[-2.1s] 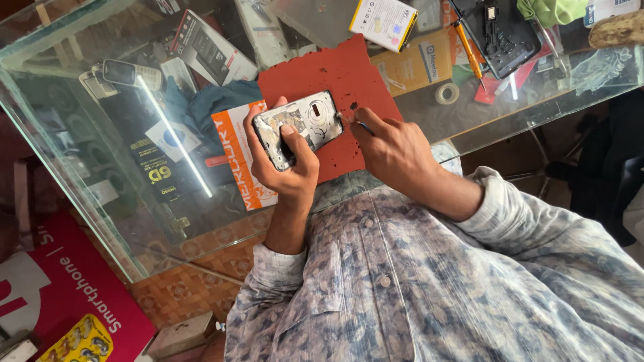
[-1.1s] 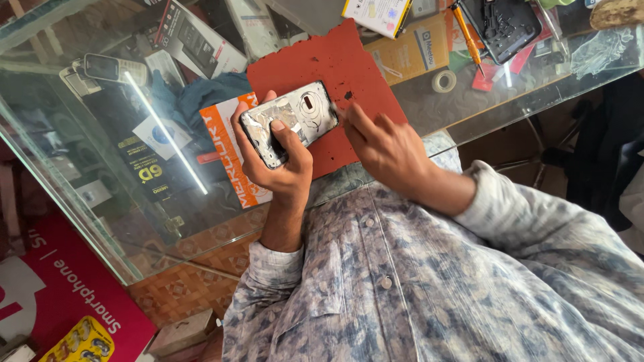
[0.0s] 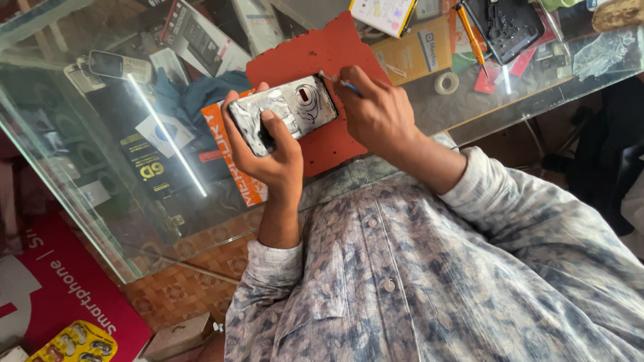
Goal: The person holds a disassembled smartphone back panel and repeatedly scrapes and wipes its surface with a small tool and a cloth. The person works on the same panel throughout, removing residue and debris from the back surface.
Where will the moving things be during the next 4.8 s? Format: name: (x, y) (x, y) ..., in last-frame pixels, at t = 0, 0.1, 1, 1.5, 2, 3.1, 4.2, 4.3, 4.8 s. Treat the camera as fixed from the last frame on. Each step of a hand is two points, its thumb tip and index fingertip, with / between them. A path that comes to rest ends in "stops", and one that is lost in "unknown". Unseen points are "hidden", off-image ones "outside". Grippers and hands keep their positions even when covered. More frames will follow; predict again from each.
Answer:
disassembled smartphone panel: (283, 114) (278, 106) (260, 84) (260, 81) (280, 120) (258, 96) (278, 119) (274, 114) (268, 117)
blue-handled brush: (350, 87) (348, 83) (333, 88) (329, 84) (343, 104) (342, 93) (335, 100) (327, 92) (424, 41)
left hand: (264, 112)/(231, 90) (255, 101)/(226, 79) (234, 65)/(223, 39) (236, 67)/(213, 33) (260, 118)/(231, 95) (232, 84)/(215, 57) (258, 112)/(230, 87) (255, 112)/(228, 86) (247, 115)/(214, 93)
right hand: (348, 101)/(337, 89) (350, 95)/(335, 84) (348, 99)/(337, 89) (347, 100)/(341, 94) (349, 118)/(335, 100) (343, 108)/(330, 98) (344, 116)/(331, 93) (339, 109)/(324, 85) (429, 66)/(416, 40)

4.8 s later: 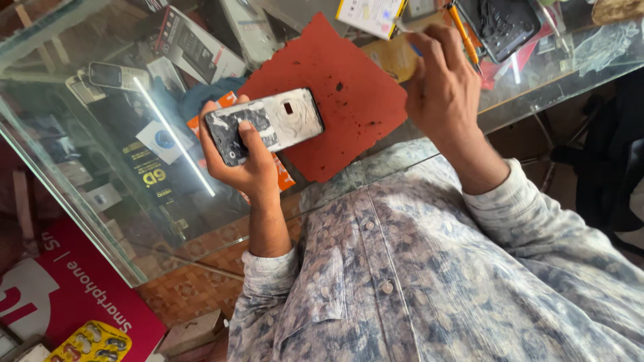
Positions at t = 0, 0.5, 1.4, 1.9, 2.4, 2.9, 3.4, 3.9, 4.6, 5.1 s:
disassembled smartphone panel: (264, 125) (274, 130) (288, 125) (296, 118) (287, 115) (290, 121) (293, 125) (294, 125) (293, 127) (286, 117)
blue-handled brush: (416, 47) (421, 50) (401, 83) stops
small metal blade: hidden hidden hidden hidden hidden (380, 84) (384, 80) (380, 82) (375, 81) (347, 95)
left hand: (243, 124)/(209, 103) (250, 126)/(219, 104) (265, 117)/(241, 95) (273, 113)/(249, 90) (270, 114)/(243, 92) (268, 117)/(241, 96) (270, 119)/(246, 96) (271, 119)/(247, 96) (272, 123)/(247, 100) (268, 108)/(239, 78)
right hand: (422, 71)/(408, 46) (398, 100)/(396, 91) outside outside outside/(369, 345) (389, 85)/(389, 77) (388, 81)/(393, 80) (388, 85)/(396, 79) (384, 90)/(387, 83) (351, 98)/(347, 90)

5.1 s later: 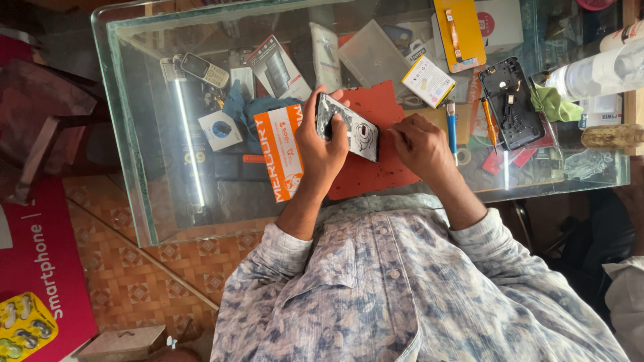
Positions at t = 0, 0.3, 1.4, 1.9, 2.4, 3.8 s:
disassembled smartphone panel: (347, 127) (351, 128) (352, 133) (352, 132) (353, 132) (368, 134)
small metal blade: (393, 130) (385, 131) hidden hidden (379, 124) (386, 103)
left hand: (336, 116)/(325, 87) (341, 117)/(333, 87) (343, 126)/(334, 97) (343, 125)/(334, 97) (343, 125)/(334, 96) (364, 160)/(353, 123)
right hand: (395, 133)/(395, 126) (391, 134)/(396, 128) (385, 131)/(391, 129) (385, 133)/(390, 130) (387, 128)/(390, 127) (389, 109)/(394, 104)

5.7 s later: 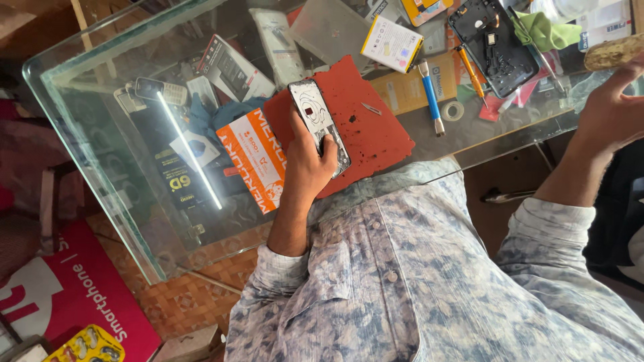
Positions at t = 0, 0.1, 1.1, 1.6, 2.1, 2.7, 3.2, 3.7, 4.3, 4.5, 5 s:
disassembled smartphone panel: (319, 127) (320, 126) (315, 120) (316, 121) (316, 122) (314, 122) (310, 131) (311, 132) (307, 141) stops
small grimy squeeze bottle: (615, 53) (616, 53) (359, 102) (358, 101) (362, 108) (394, 173) (398, 186) (400, 186) (404, 184) (400, 190) (389, 184)
left hand: (327, 135)/(298, 101) (327, 135)/(298, 100) (324, 133)/(292, 96) (324, 133)/(293, 95) (323, 133)/(293, 95) (323, 135)/(294, 101) (322, 146)/(300, 122) (322, 146)/(301, 121) (314, 148)/(298, 122) (310, 150)/(295, 120) (314, 153)/(301, 122)
right hand: (627, 68)/(641, 67) (623, 69)/(639, 67) (354, 111)/(360, 78) (354, 110)/(359, 77) (359, 117)/(364, 86) (390, 181)/(391, 155) (394, 196)/(395, 167) (395, 195)/(398, 166) (400, 189)/(403, 160) (399, 192)/(399, 164) (390, 182)/(391, 156)

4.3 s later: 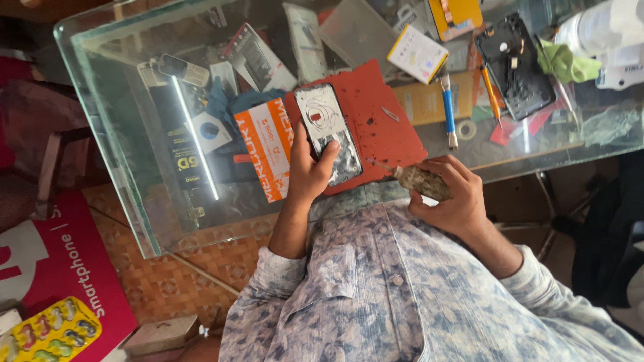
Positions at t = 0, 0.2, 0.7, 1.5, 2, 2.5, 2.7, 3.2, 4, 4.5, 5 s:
small metal blade: (390, 115) (390, 115) (390, 115) (390, 115) (390, 115) (390, 115) (384, 110) (349, 84) (336, 89) (346, 118) (350, 129)
small grimy squeeze bottle: (424, 182) (420, 185) (411, 178) (521, 78) (637, 78) (612, 87) stops
right hand: (414, 191)/(421, 162) (413, 194)/(417, 165) (406, 183)/(410, 156) (516, 87)/(550, 66) (611, 83)/outside (477, 105)/(478, 94) (387, 116)/(390, 110) (354, 92)/(358, 88) (338, 92)/(340, 88) (347, 122)/(348, 116) (358, 150)/(357, 143)

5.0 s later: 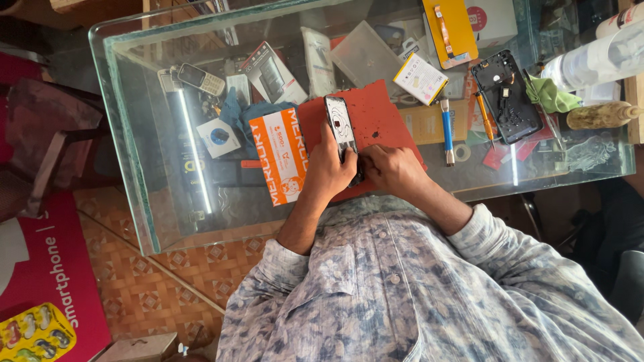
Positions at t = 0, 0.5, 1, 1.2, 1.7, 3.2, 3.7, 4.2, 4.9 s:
left hand: (350, 148)/(332, 117) (350, 148)/(334, 119) (357, 145)/(325, 108) (353, 148)/(324, 99) (356, 142)/(328, 91) (350, 152)/(325, 104) stops
right hand: (367, 163)/(367, 156) (369, 159)/(370, 153) (363, 160)/(369, 154) (359, 160)/(366, 154) (360, 151)/(364, 142) (360, 101)/(366, 93) (351, 102)/(357, 97) stops

